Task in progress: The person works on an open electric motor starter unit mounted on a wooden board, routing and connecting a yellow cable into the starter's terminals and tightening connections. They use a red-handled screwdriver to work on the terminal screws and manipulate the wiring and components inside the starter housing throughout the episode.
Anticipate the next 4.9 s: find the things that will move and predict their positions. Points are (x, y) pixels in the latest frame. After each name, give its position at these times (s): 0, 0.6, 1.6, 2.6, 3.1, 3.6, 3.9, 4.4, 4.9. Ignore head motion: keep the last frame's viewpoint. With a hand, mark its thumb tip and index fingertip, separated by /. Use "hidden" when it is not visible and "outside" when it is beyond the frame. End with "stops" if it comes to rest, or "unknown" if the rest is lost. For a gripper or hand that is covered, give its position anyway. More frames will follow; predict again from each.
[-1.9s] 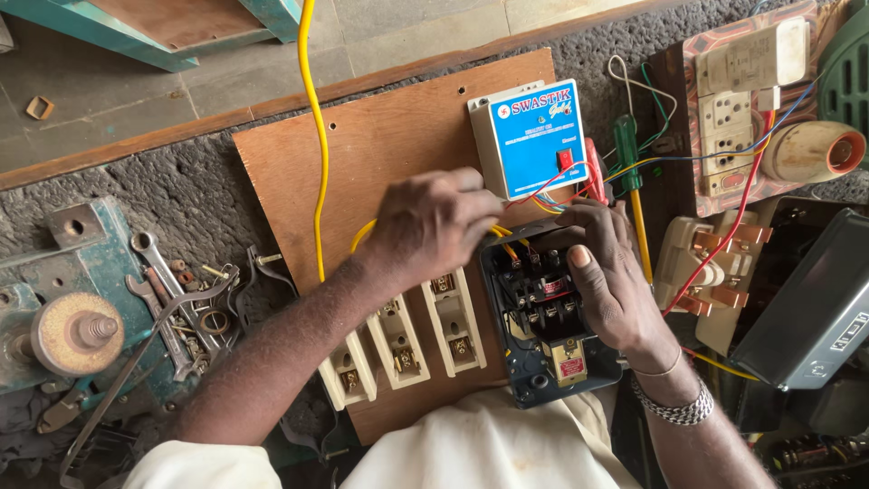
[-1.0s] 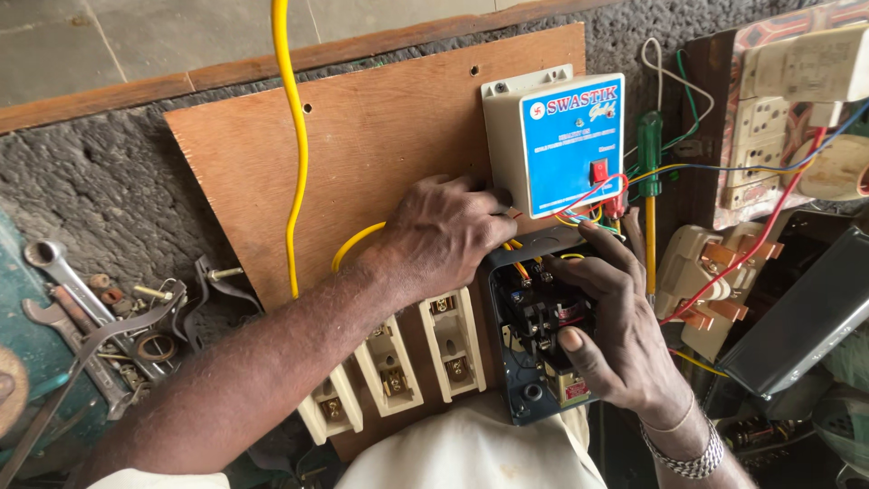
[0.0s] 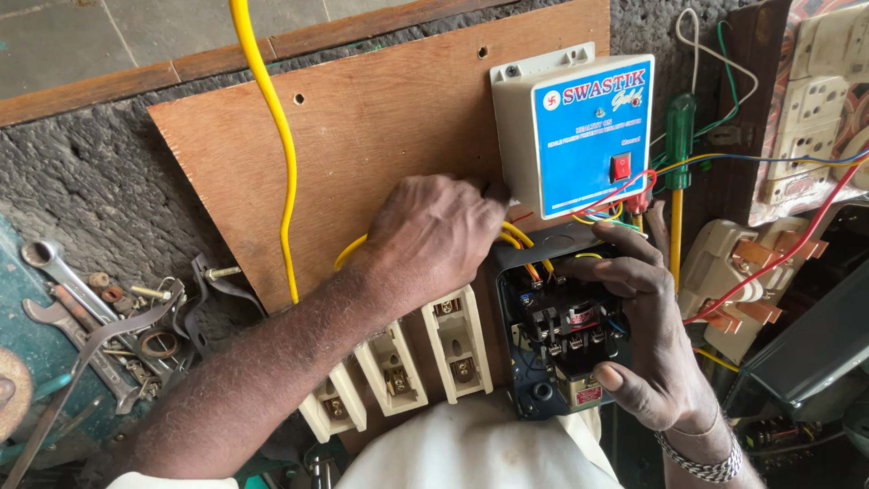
short thick yellow cable: (504, 236) (530, 248) (425, 267) (420, 272) (423, 270) hidden hidden hidden (542, 267)
left hand: (482, 223)/(474, 224) (522, 244)/(521, 228) (586, 289)/(563, 295) (590, 291)/(567, 296) (595, 291)/(570, 299) (590, 286)/(557, 296) (584, 277)/(555, 290) (600, 290)/(567, 294) (521, 262)/(523, 249)
right hand: (600, 371)/(604, 259) (562, 347)/(593, 255) (598, 365)/(659, 290) (600, 369)/(673, 309) (600, 369)/(670, 302) (604, 367)/(677, 310) (606, 360)/(677, 305) (605, 357)/(678, 302) (630, 333)/(657, 291)

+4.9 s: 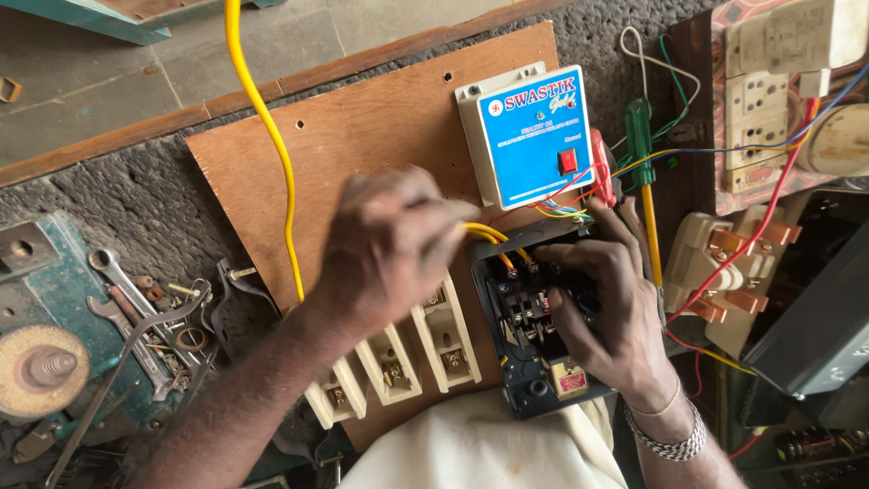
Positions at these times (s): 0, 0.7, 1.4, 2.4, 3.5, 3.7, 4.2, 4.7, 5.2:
short thick yellow cable: (474, 234) (424, 256) (449, 413) stops
thin yellow wire: (663, 155) (663, 155) (663, 155) (661, 158) (521, 190) (532, 195) (553, 50) (580, 165) (581, 140)
thin blue wire: (754, 148) (754, 148) (754, 148) hidden (803, 247) (829, 262) (828, 297) (827, 352) (824, 445)
thin red wire: (561, 189) (561, 189) (561, 189) (561, 189) hidden hidden hidden (566, 253) (555, 243)
left hand: (456, 230)/(459, 220) (409, 237)/(418, 242) (467, 308)/(457, 291) (502, 348)/(514, 334) outside outside unknown
right hand: (561, 292)/(572, 249) (496, 282)/(504, 245) (660, 314)/(668, 288) (779, 331)/(827, 266) (818, 345)/(813, 321) (760, 352)/outside (678, 301)/(769, 271) outside outside

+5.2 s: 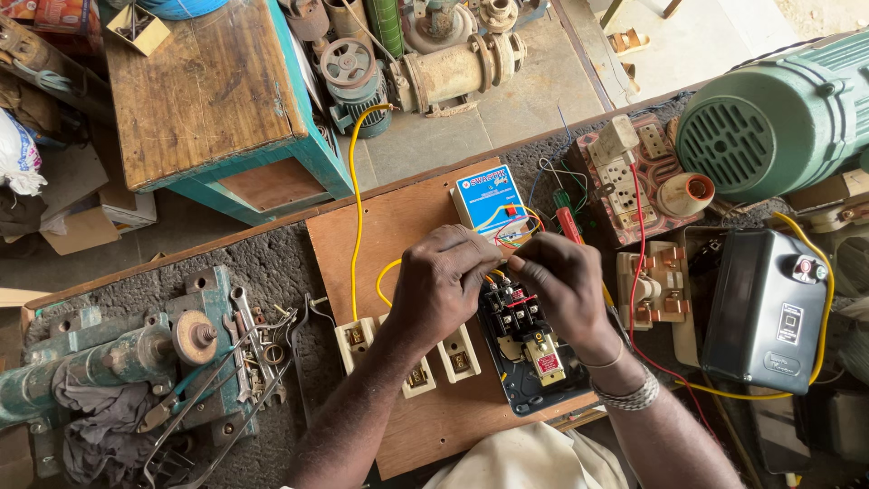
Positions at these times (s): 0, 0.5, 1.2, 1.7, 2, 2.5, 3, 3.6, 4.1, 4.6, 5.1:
thin red wire: (508, 247) (505, 249) (517, 256) (508, 264) (511, 263) (487, 245) (500, 257) (500, 259) (496, 260) (496, 266) (490, 267)
left hand: (500, 261)/(500, 253) (488, 257)/(488, 249) (499, 273)/(501, 260) (488, 259)/(488, 252) (490, 261)/(490, 257) (461, 234)/(452, 230) (448, 252)/(446, 247) (431, 251)/(442, 248) (446, 252)/(444, 246) (453, 278)/(451, 283) (457, 280)/(459, 279)
right hand: (515, 262)/(517, 268) (507, 270)/(507, 248) (521, 261)/(526, 254) (515, 265)/(509, 257) (510, 257)/(512, 257) (469, 239)/(472, 234) (492, 237)/(486, 238) (482, 247)/(475, 243) (484, 246)/(474, 240) (485, 246)/(476, 246) (495, 235)/(459, 235)

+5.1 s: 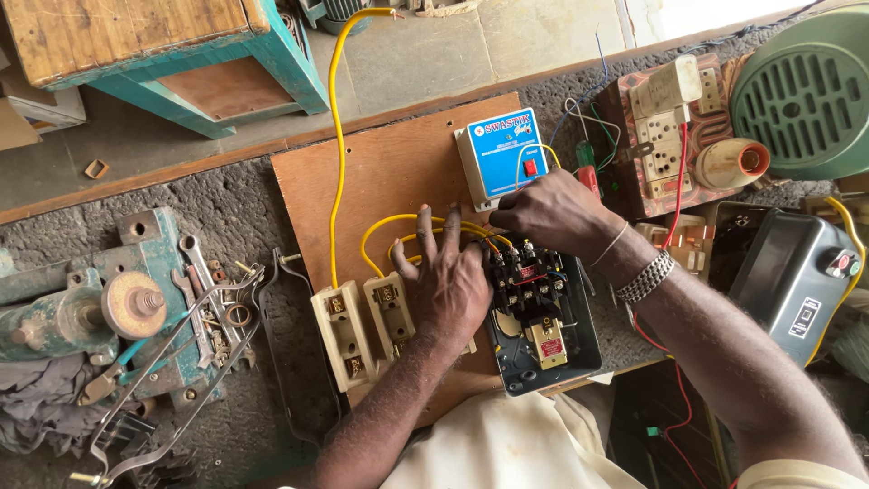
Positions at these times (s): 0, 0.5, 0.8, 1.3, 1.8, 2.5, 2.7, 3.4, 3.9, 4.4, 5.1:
short thick yellow cable: (406, 239) (406, 239) (406, 239) (406, 239) (406, 239) (463, 233) (463, 234) (401, 242) stops
thin red wire: (489, 224) (494, 233) (494, 241) (498, 246) hidden hidden hidden hidden hidden hidden (492, 221)
left hand: (467, 267)/(469, 265) (469, 273)/(471, 258) (475, 268)/(478, 250) (476, 267)/(480, 257) (482, 261)/(482, 256) (435, 213)/(449, 216) (443, 212)/(448, 218) (475, 299)/(471, 294) (477, 283)/(485, 241) (480, 262)/(481, 286) (483, 232)/(482, 222)
right hand: (519, 213)/(473, 209) (511, 219)/(483, 218) (496, 229)/(502, 229) (501, 227)/(500, 229) (502, 229)/(503, 230) (493, 227)/(495, 229) (488, 233)/(491, 232) (490, 233)/(494, 236) (498, 231)/(504, 236) (504, 233)/(508, 237) (508, 225)/(518, 231)

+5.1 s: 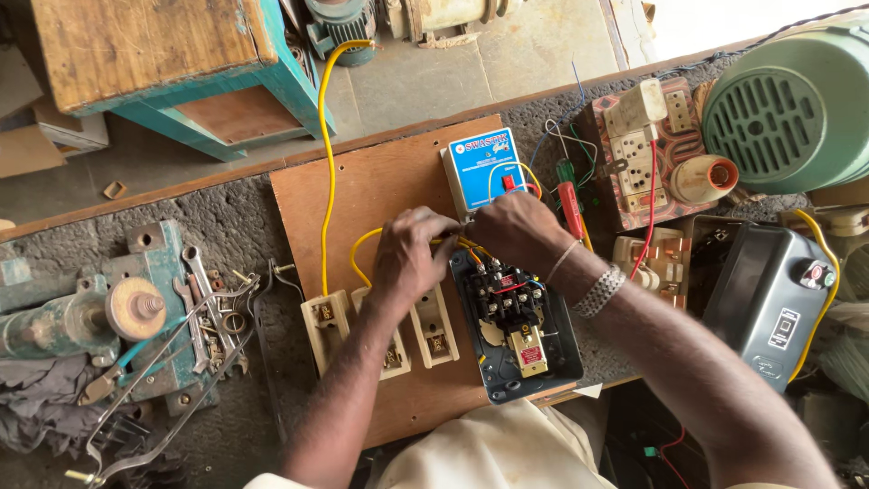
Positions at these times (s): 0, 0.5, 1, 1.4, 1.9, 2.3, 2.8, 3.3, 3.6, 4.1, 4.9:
thin red wire: (464, 228) (477, 215) (490, 202) (494, 199) (498, 201) (502, 203) (480, 212) (477, 199) (476, 200) (473, 193) (486, 182)
left hand: (455, 238)/(454, 228) (449, 269)/(459, 255) (451, 271)/(452, 263) (450, 279)/(453, 263) (449, 273)/(450, 274) (445, 259)/(453, 276) (475, 261)/(473, 256) (488, 241)/(486, 226) (481, 233)/(480, 223) (456, 227)/(463, 227) (466, 224)/(472, 227)
right hand: (482, 233)/(491, 239) (472, 236)/(481, 238) (479, 237)/(460, 235) (478, 244)/(464, 240) (496, 246)/(460, 230) (483, 249)/(465, 231) (540, 245)/(529, 227) (505, 247)/(504, 232) (501, 227)/(496, 223) (495, 254)/(483, 220) (497, 249)/(517, 201)

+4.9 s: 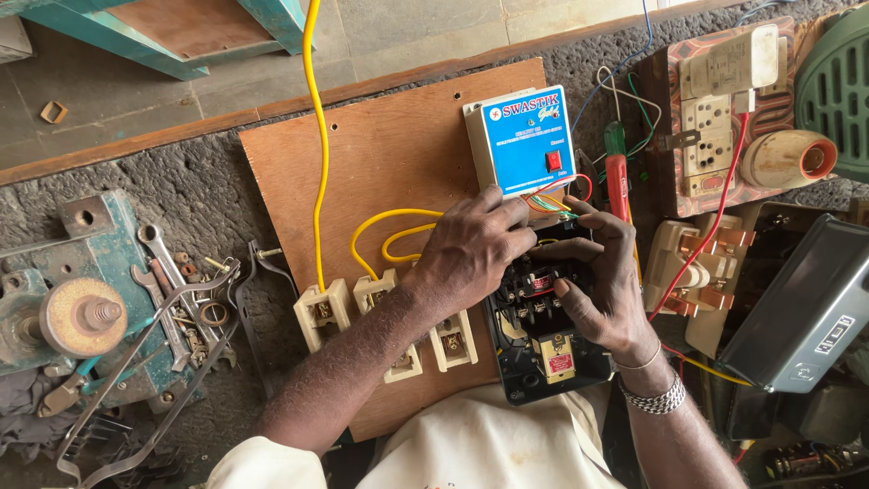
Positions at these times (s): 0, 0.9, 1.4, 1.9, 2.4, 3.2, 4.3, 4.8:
red-handled screwdriver: (621, 213) (621, 213) (621, 213) (621, 213) (615, 188) (751, 298) (605, 320) (593, 302)
thin red wire: (546, 187) (580, 170) (598, 162) (596, 165) (583, 171) (561, 179) (543, 187) (544, 189)
left hand: (512, 240)/(518, 243) (552, 233)/(533, 241) (573, 228)/(551, 238) (568, 227)/(546, 237) (546, 232)/(529, 240) (520, 240)/(501, 244) (520, 263)/(494, 269) (514, 263)/(496, 268)
right hand: (556, 282)/(585, 216) (595, 255)/(642, 200) (627, 240)/(664, 195) (643, 212)/(679, 180) (617, 178)/(648, 180) (730, 294)/(854, 318) (583, 327)/(678, 389) (553, 331)/(643, 379)

